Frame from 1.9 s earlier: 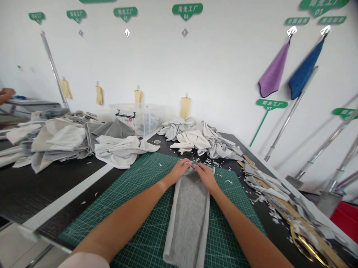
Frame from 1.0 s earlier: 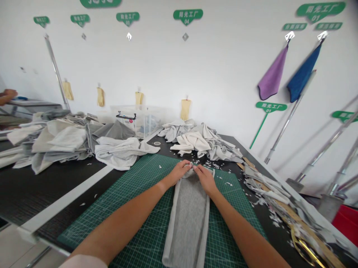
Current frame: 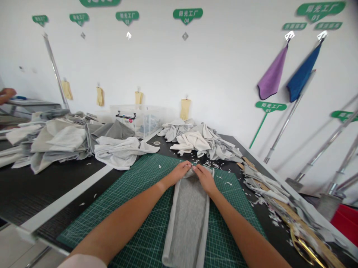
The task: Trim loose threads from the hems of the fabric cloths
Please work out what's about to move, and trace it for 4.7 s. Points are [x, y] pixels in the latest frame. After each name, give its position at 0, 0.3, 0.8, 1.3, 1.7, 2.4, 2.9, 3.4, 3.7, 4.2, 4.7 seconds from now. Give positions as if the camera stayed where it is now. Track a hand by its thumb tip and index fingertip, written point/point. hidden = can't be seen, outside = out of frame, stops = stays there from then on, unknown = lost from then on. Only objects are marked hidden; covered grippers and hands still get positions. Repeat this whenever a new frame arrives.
gray fabric cloth: [189, 216] [189, 215] [188, 215] [188, 216] [189, 216] [212, 147] [224, 178] [211, 188] [207, 186] [221, 190] [221, 190]
blue thread snips: hidden hidden hidden hidden [201, 167] [265, 134] [296, 144] [244, 165] [201, 164] [195, 166] [197, 168]
left hand: [192, 165]/[193, 169] [192, 165]/[192, 169] [192, 166]/[192, 170] [193, 166]/[194, 170] [193, 168]/[194, 166] [182, 152]/[185, 152] [174, 154]/[177, 148] [175, 171]/[176, 167] [180, 163]/[180, 163] [189, 167]/[189, 167] [189, 166]/[189, 169]
right hand: [195, 167]/[197, 174] [195, 167]/[197, 174] [195, 168]/[197, 174] [197, 165]/[196, 169] [196, 167]/[198, 171] [253, 135]/[256, 137] [282, 148]/[291, 154] [239, 171]/[248, 173] [198, 164]/[198, 164] [190, 168]/[191, 171] [189, 168]/[192, 171]

